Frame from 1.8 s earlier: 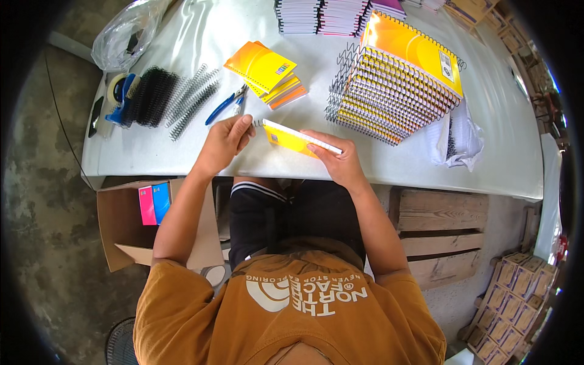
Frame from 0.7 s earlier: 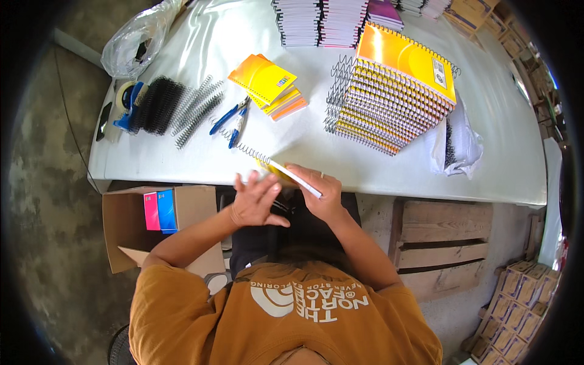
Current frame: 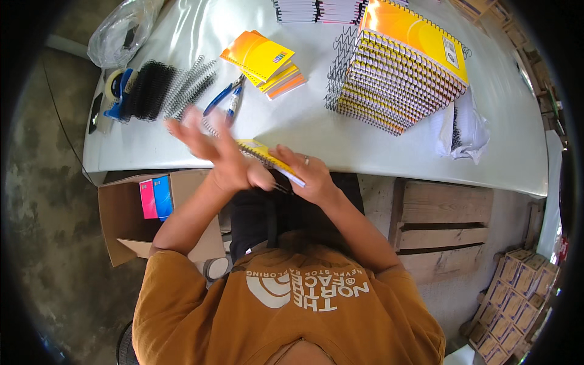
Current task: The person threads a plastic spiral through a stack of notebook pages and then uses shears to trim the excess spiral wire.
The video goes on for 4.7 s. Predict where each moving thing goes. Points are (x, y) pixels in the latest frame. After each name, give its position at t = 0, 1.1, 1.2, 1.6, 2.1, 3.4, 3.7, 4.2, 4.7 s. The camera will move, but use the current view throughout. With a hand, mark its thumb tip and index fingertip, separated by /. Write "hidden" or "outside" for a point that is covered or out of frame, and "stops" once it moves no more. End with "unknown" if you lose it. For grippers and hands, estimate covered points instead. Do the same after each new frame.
yellow-orange notebook: (269, 160) (277, 155) (271, 150) (281, 156) (277, 144) (279, 143) (286, 142) (439, 40) (415, 34)
black spiral coil: (245, 149) (224, 130) (224, 129) (227, 128) (226, 123) (222, 127) (221, 126) (434, 34) (412, 49)
left hand: (285, 184)/(251, 137) (297, 158)/(277, 139) (304, 151)/(272, 114) (302, 168)/(279, 117) (283, 151)/(291, 137) (289, 150)/(294, 132) (285, 147)/(290, 136) (379, 14)/outside (340, 17)/(325, 4)
right hand: (284, 172)/(278, 148) (273, 164)/(272, 152) (273, 162)/(265, 147) (271, 168)/(261, 137) (272, 151)/(267, 136) (271, 151)/(266, 139) (275, 147)/(270, 138) (483, 85)/(491, 64) (454, 78)/(468, 59)

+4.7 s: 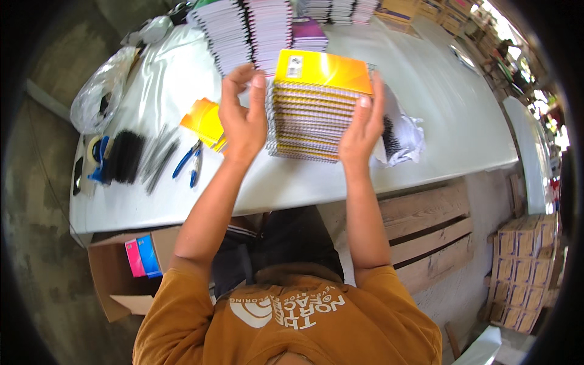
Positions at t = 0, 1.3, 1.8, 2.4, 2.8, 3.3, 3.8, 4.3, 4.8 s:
yellow-orange notebook: (204, 120) (252, 176) (250, 179) (246, 198) (242, 208) (233, 205) (229, 189) (235, 189) (242, 191)
black spiral coil: hidden (220, 172) (212, 169) (183, 186) (210, 196) (204, 197) (225, 184) (213, 183) (192, 189)
left hand: (261, 78)/(250, 69) (212, 170)/(212, 181) (214, 167)/(210, 171) (242, 211)/(205, 174) (232, 198)/(180, 164) (248, 226)/(213, 188) (266, 256)/(258, 216) (253, 198)/(256, 186) (252, 198)/(253, 188)
right hand: (363, 98)/(377, 74) (264, 179)/(256, 167) (264, 183)/(254, 171) (255, 201)/(245, 186) (247, 209)/(233, 197) (238, 213)/(230, 183) (240, 199)/(242, 160) (245, 199)/(245, 160) (245, 195)/(243, 165)

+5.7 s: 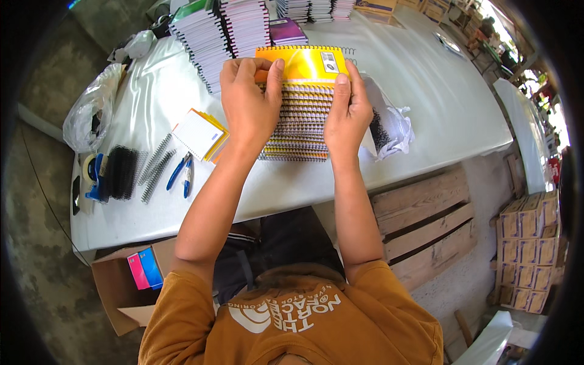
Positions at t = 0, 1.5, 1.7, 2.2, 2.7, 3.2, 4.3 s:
yellow-orange notebook: (198, 134) (198, 134) (198, 134) (198, 134) (230, 227) (243, 203) (235, 182)
yellow notebook cover sheet: hidden (262, 126) (238, 75) (186, 140) (232, 224) (243, 202) (235, 182)
left hand: (283, 64)/(266, 61) (268, 122)/(266, 102) (229, 85)/(231, 73) (212, 158)/(209, 145) (208, 243)/(216, 226) (221, 216)/(216, 189) (167, 168)/(154, 159)
right hand: (341, 76)/(348, 64) (300, 182)/(306, 166) (303, 187)/(311, 169) (248, 192)/(253, 167) (255, 208)/(237, 213) (258, 197)/(251, 195) (256, 187)/(252, 175)

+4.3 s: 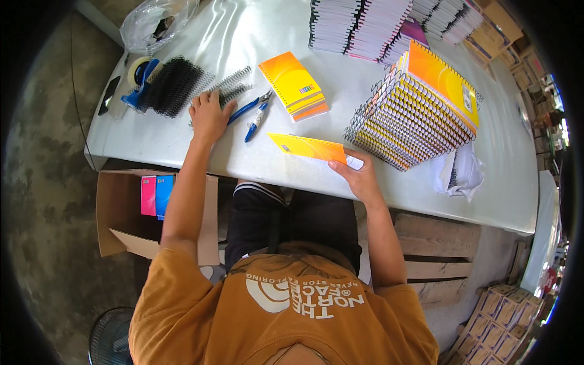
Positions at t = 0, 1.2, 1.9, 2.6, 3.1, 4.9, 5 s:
yellow-orange notebook: (310, 149) (319, 154) (318, 154) (315, 157) (312, 160) (285, 167) (293, 175)
yellow notebook cover sheet: (310, 149) (315, 155) (314, 155) (310, 157) (306, 159) (277, 162) hidden
black spiral coil: (224, 97) (274, 133) (281, 126) (277, 130) (271, 137) (276, 155) (274, 160)
left hand: (231, 101)/(220, 86) (275, 137)/(274, 131) (277, 128)/(268, 133) (281, 131)/(278, 129) (272, 152)/(285, 132) (294, 227)/(298, 179) (302, 211)/(305, 161)
right hand: (330, 164)/(328, 149) (325, 161)/(321, 145) (325, 161)/(321, 145) (324, 163)/(320, 149) (320, 168)/(315, 153) (290, 185)/(289, 163) (289, 182)/(289, 161)

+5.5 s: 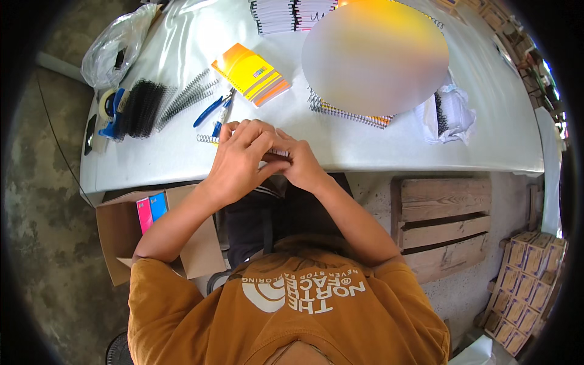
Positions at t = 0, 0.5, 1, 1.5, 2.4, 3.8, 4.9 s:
yellow-orange notebook: (272, 155) (278, 156) (400, 14) (390, 20) stops
yellow-orange notebook: (244, 68) (244, 68) (244, 68) (244, 68) (276, 158) (283, 140) (262, 166)
black spiral coil: (217, 140) (205, 165) (389, 28) (381, 33) stops
black spiral coil: hidden hidden hidden hidden hidden (236, 128) (188, 143)
left hand: (282, 162)/(285, 143) (283, 162)/(285, 141) (363, 22)/outside (310, 15)/outside (229, 143)/(242, 125) (243, 139)/(249, 114) (270, 182)/(225, 125)
right hand: (266, 161)/(259, 147) (273, 163)/(265, 148) (452, 49)/(443, 28) (441, 68)/(465, 58) (305, 138)/(287, 137) (295, 142)/(284, 128) (268, 165)/(257, 136)

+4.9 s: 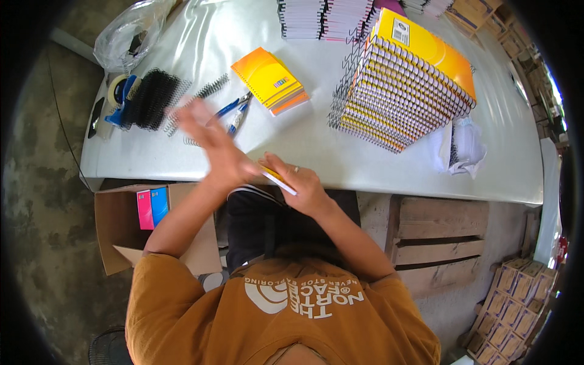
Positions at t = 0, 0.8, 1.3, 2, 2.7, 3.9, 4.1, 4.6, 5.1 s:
yellow-orange notebook: (276, 178) (266, 149) (278, 153) (454, 40) (431, 49) stops
yellow-orange notebook: (265, 75) (265, 75) (265, 75) (265, 75) (265, 75) (293, 141) (292, 142) (289, 144) (288, 146)
black spiral coil: (203, 145) (254, 142) (228, 129) (524, 71) (439, 33) stops
black spiral coil: (203, 95) (203, 95) (203, 95) (203, 95) (203, 95) (229, 120) (251, 128) (248, 129) (244, 126)
left hand: (281, 194)/(243, 132) (288, 203)/(279, 159) (287, 163)/(287, 149) (448, 49)/(413, 3) (340, 9)/outside (230, 118)/(231, 121) (249, 129)/(244, 139) (246, 125)/(237, 142) (250, 125)/(245, 131)
right hand: (281, 176)/(274, 147) (269, 170)/(284, 121) (269, 162)/(290, 110) (524, 119)/(511, 79) (482, 107)/(490, 94) (308, 149)/(304, 135) (307, 151)/(303, 137) (303, 154)/(298, 138) (303, 157)/(298, 142)

